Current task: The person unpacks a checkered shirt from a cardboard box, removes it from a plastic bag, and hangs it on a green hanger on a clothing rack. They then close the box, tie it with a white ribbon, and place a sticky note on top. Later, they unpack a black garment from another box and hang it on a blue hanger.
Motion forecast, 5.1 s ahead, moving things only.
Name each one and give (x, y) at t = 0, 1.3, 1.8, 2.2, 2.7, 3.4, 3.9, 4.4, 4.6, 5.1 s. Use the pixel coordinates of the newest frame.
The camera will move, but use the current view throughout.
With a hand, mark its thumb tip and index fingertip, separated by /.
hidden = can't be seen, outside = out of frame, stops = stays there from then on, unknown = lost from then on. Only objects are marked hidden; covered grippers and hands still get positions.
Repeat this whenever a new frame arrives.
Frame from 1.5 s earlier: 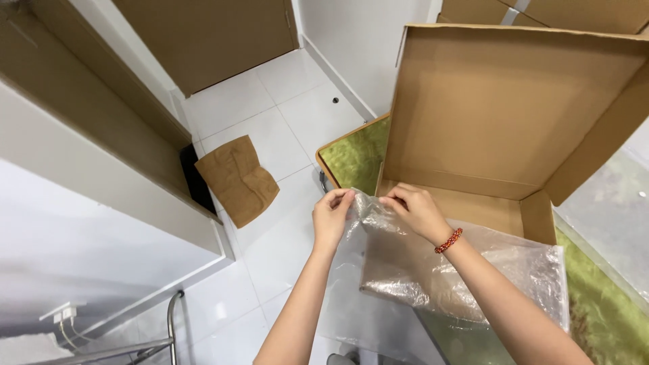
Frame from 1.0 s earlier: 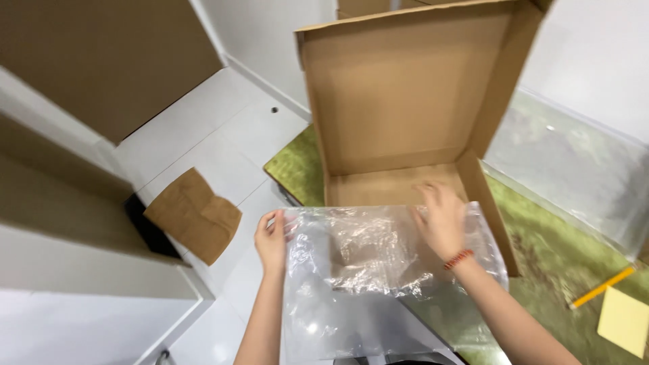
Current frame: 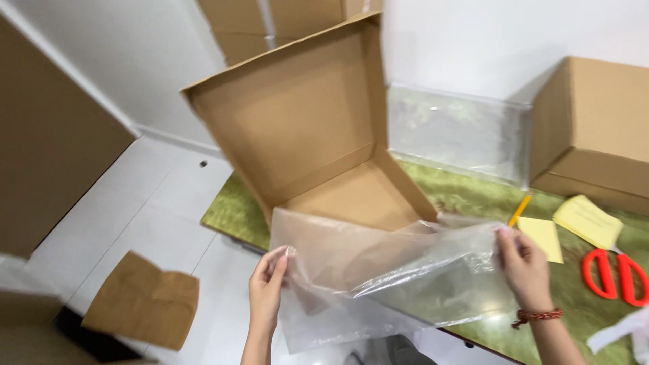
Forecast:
clear plastic bag: (390, 279) (460, 98) (446, 130) (450, 131) (451, 134) (456, 124) (467, 125) stops
plain cardboard mailer box: (324, 177) (324, 177) (324, 177) (324, 177) (324, 177) (324, 177) (339, 161) (349, 172) (357, 192) (382, 245)
left hand: (283, 258)/(287, 248) (422, 88)/(412, 68) (440, 136)/(424, 124) (434, 130)/(428, 112) (440, 108)/(435, 97) (446, 115)/(437, 101) (323, 225)/(312, 213) (311, 276)/(294, 264) (302, 279)/(286, 268) (306, 315)/(308, 303)
right hand: (503, 233)/(497, 243) (536, 116)/(535, 96) (501, 140)/(505, 120) (472, 136)/(481, 125) (461, 123)/(468, 113) (459, 115)/(464, 102) (402, 84)/(396, 62) (392, 110)/(391, 89) (423, 120)/(421, 121) (476, 223)/(505, 194)

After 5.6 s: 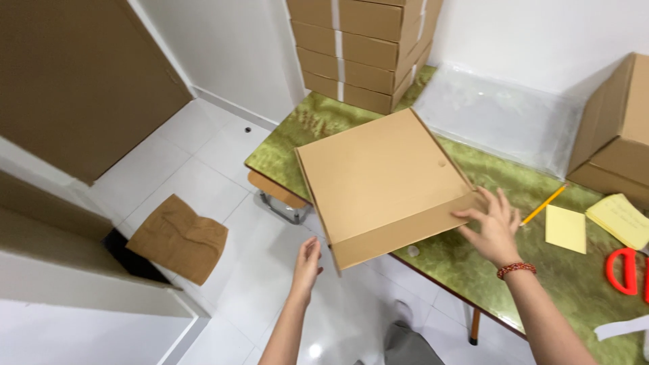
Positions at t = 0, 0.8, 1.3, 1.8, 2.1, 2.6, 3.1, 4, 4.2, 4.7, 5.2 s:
plain cardboard mailer box: (385, 188) (384, 139) (368, 88) (373, 70) (374, 68) (377, 66) (374, 70) (542, 88) outside outside outside
left hand: (316, 242)/(316, 238) (284, 161)/(295, 155) (269, 66)/(281, 64) (285, 46)/(286, 48) (284, 42)/(285, 47) (282, 34)/(295, 39) (298, 56)/(288, 54) (422, 58)/(432, 59) (526, 89)/(524, 63) (640, 141)/outside (594, 139)/(575, 105)
right hand: (457, 229)/(452, 215) (460, 131)/(458, 123) (428, 50)/(426, 43) outside outside/(459, 1) (469, 9)/(455, 15) (443, 43)/(459, 31) outside outside outside outside

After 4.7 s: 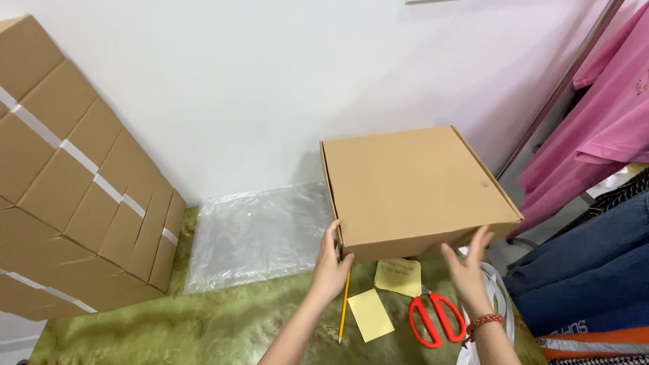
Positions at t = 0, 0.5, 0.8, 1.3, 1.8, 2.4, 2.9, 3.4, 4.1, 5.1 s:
plain cardboard mailer box: (414, 193) (339, 173) stops
cardboard gift box: (22, 56) (22, 56) (22, 56) (22, 56) outside outside outside (237, 263) outside outside
left hand: (350, 254)/(339, 219) (329, 254)/(300, 227) (279, 285)/(278, 270) (39, 341)/(61, 316) outside outside outside outside outside outside
right hand: (442, 244)/(488, 225) (376, 241)/(401, 205) (346, 243)/(379, 215) (82, 248)/(94, 211) outside outside outside outside outside outside

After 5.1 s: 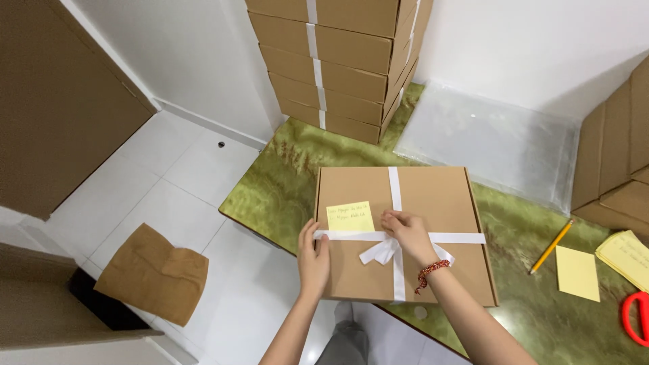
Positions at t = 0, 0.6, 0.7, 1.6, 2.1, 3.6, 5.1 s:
yellow handwritten sticky note: (350, 218) (350, 207) (351, 209) (360, 197) (504, 225) outside (641, 252)
white ribbon: (396, 241) (396, 241) (396, 241) (396, 241) (396, 241) (396, 241) (407, 229)
left hand: (325, 238)/(321, 223) (329, 192)/(337, 184) (330, 192)/(337, 184) (346, 199)/(347, 192) (465, 221)/(466, 226) (618, 263)/(622, 252) (393, 247)/(380, 235)
right hand: (385, 216)/(385, 214) (379, 200)/(377, 205) (376, 206)/(376, 210) (384, 206)/(383, 208) (520, 238)/(516, 239) outside (433, 247)/(438, 244)

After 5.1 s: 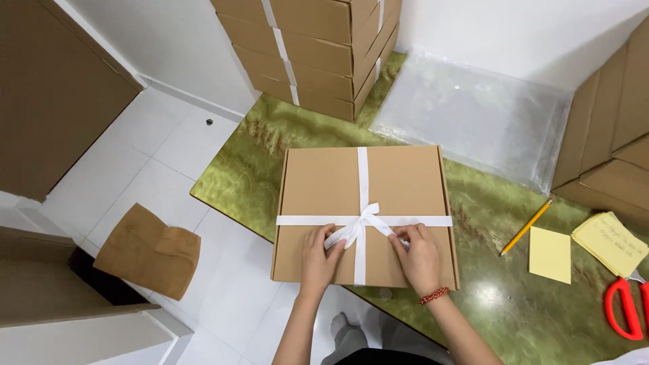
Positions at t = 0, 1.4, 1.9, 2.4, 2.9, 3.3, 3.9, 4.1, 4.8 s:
cardboard gift box: (363, 215) (363, 215) (363, 215) (363, 215) (358, 216) (365, 211) (368, 209) (371, 209) (406, 244)
white ribbon: (364, 220) (377, 218) (374, 219) (381, 219) (386, 220) (363, 220) (361, 209) (361, 209) (256, 130)
left hand: (346, 240)/(335, 227) (418, 180)/(421, 173) (384, 192)/(379, 185) (436, 96)/(440, 83) (365, 220)/(373, 212) (309, 235)/(308, 220) (294, 239)/(272, 210) (297, 238)/(303, 221) (217, 132)/(203, 127)
right hand: (391, 239)/(396, 235) (374, 257)/(375, 249) (363, 259)/(372, 246) (368, 256)/(374, 253) (496, 259)/(503, 253) (486, 290)/(516, 303) (419, 250)/(420, 266) (429, 249)/(425, 257) (514, 259)/(502, 271)

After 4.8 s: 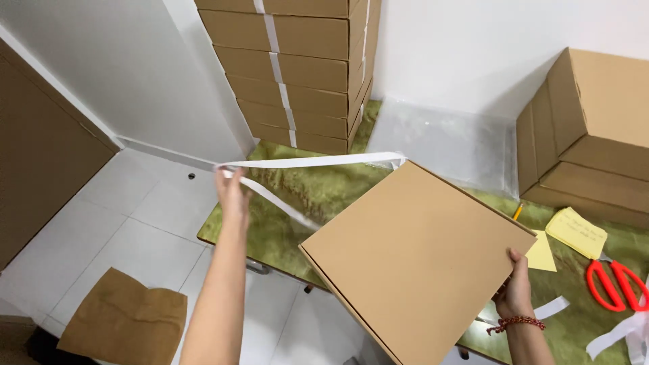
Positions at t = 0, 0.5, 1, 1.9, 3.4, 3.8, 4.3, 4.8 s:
cardboard gift box: (416, 259) (430, 219) (421, 193) (415, 193) (422, 225) stops
white ribbon: (274, 167) (182, 240) (261, 239) (341, 304) outside outside outside (454, 350)
left hand: (240, 171)/(223, 169) (42, 216)/outside (277, 222)/(255, 204) (353, 281)/(358, 286) outside outside outside outside
right hand: (511, 253)/(504, 266) (512, 239)/(502, 250) (489, 218)/(484, 229) (480, 220)/(470, 242) outside outside outside (490, 360)/(465, 316)

